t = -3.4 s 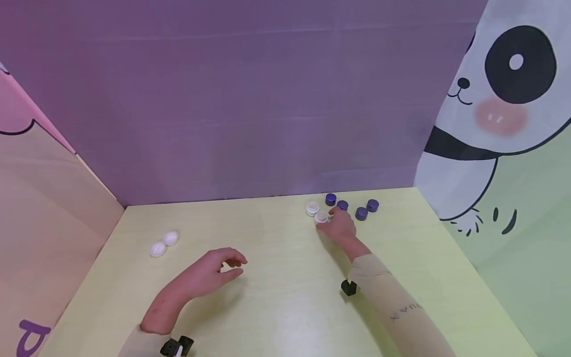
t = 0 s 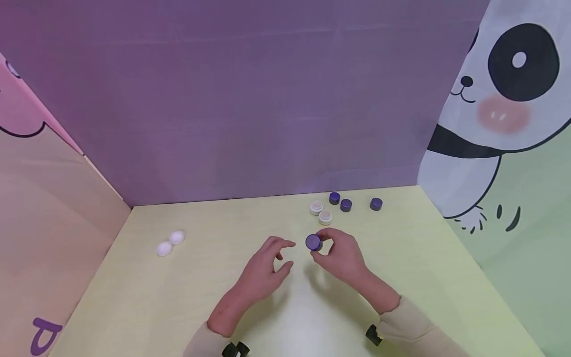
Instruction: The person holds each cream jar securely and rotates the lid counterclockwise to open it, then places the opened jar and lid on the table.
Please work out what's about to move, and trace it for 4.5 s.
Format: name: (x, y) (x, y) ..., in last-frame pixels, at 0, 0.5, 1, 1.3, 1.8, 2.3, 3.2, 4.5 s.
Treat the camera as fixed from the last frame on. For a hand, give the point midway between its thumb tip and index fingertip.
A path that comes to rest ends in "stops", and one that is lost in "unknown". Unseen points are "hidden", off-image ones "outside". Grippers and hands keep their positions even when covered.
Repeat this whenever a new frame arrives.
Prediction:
small purple cream jar: (316, 245) (303, 258) (298, 261) (296, 263) (292, 262) (290, 259) (291, 262) (291, 264)
purple jar lid with white lining: (312, 241) (297, 256) (290, 261) (288, 262) (284, 260) (283, 258) (284, 262) (283, 265)
left hand: (285, 253) (286, 254) (286, 261) (284, 263) (280, 260) (278, 259) (276, 262) (275, 263)
right hand: (305, 244) (292, 258) (286, 262) (280, 264) (275, 263) (278, 260) (279, 263) (279, 266)

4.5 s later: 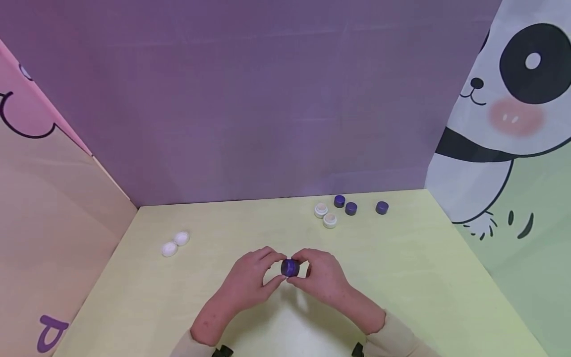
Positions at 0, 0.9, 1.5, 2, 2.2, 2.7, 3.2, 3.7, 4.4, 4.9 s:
purple jar lid with white lining: (286, 268) (288, 270) (288, 270) (287, 271) (286, 271) (283, 269) (275, 270) (264, 267) (216, 258) (178, 258)
left hand: (278, 266) (281, 269) (281, 267) (279, 270) (280, 270) (278, 268) (267, 271) (260, 263) (214, 256) (178, 256)

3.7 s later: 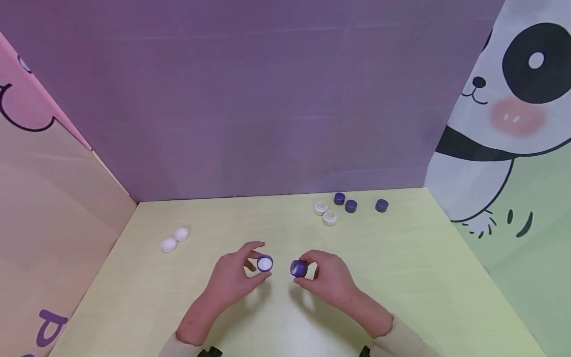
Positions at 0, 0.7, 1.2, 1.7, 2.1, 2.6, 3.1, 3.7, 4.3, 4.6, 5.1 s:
small purple cream jar: (299, 269) (300, 269) (300, 269) (299, 270) (301, 270) (302, 270) (304, 270) (314, 256) (336, 229) (343, 223) (348, 218)
purple jar lid with white lining: (265, 264) (217, 254) (179, 254) (160, 258) stops
left hand: (261, 259) (214, 252) (178, 252) (159, 256) (156, 256) (157, 256) (158, 254) (157, 252) (185, 245) (208, 251) (235, 253)
right hand: (289, 270) (291, 270) (291, 270) (290, 270) (291, 271) (293, 271) (295, 270) (305, 255) (326, 229) (333, 224) (337, 220)

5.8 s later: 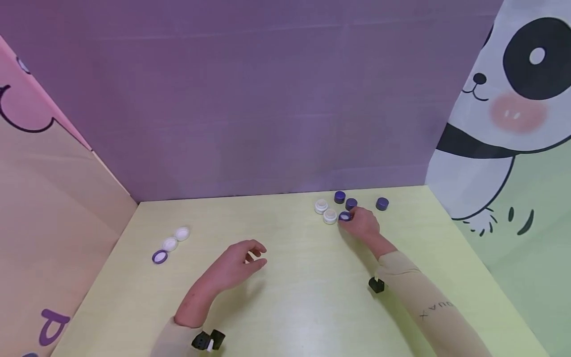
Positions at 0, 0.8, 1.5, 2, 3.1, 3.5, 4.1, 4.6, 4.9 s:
small purple cream jar: (351, 206) (351, 206) (351, 206) (351, 206) (357, 209) (342, 220) (320, 248) (311, 256) (308, 259)
purple jar lid with white lining: (352, 202) (352, 202) (352, 202) (351, 202) (357, 204) (341, 216) (317, 245) (305, 254) (300, 258)
left hand: (259, 255) (268, 265) (277, 278) (282, 284) (269, 278) (269, 265) (282, 253) (293, 254) (295, 256)
right hand: (336, 220) (335, 221) (345, 209) (343, 206) (347, 208) (331, 218) (308, 246) (299, 256) (295, 259)

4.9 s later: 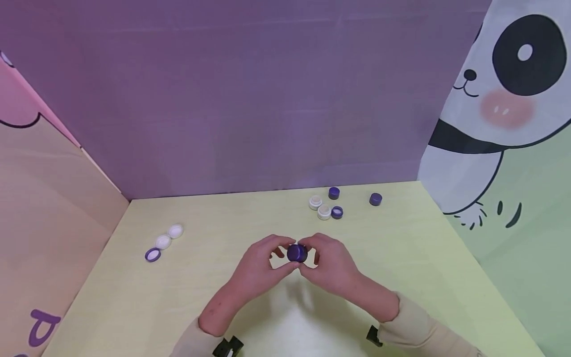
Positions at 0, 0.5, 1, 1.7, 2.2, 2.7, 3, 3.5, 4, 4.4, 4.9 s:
small purple cream jar: (302, 254) (296, 255) (295, 256) (292, 259) (293, 261) (293, 262) (293, 263) (292, 265) stops
purple jar lid with white lining: (294, 253) (287, 254) (286, 254) (285, 258) (285, 261) (285, 263) (285, 263) (283, 265) stops
left hand: (290, 252) (284, 254) (283, 255) (276, 256) (276, 260) (277, 261) stops
right hand: (290, 255) (282, 255) (280, 256) (281, 259) (281, 262) (282, 263) stops

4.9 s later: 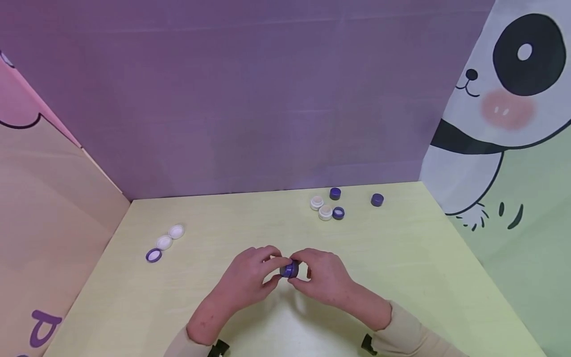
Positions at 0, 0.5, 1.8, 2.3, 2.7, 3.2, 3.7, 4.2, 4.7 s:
purple jar lid with white lining: (285, 269) (285, 270) (272, 269) (261, 264) (251, 261) (219, 260) (195, 266) (175, 260) (169, 253)
left hand: (277, 267) (279, 268) (266, 269) (257, 264) (244, 268) (219, 258) (195, 265) (175, 259) (171, 253)
right hand: (282, 268) (283, 270) (287, 270) (288, 271) (290, 272) stops

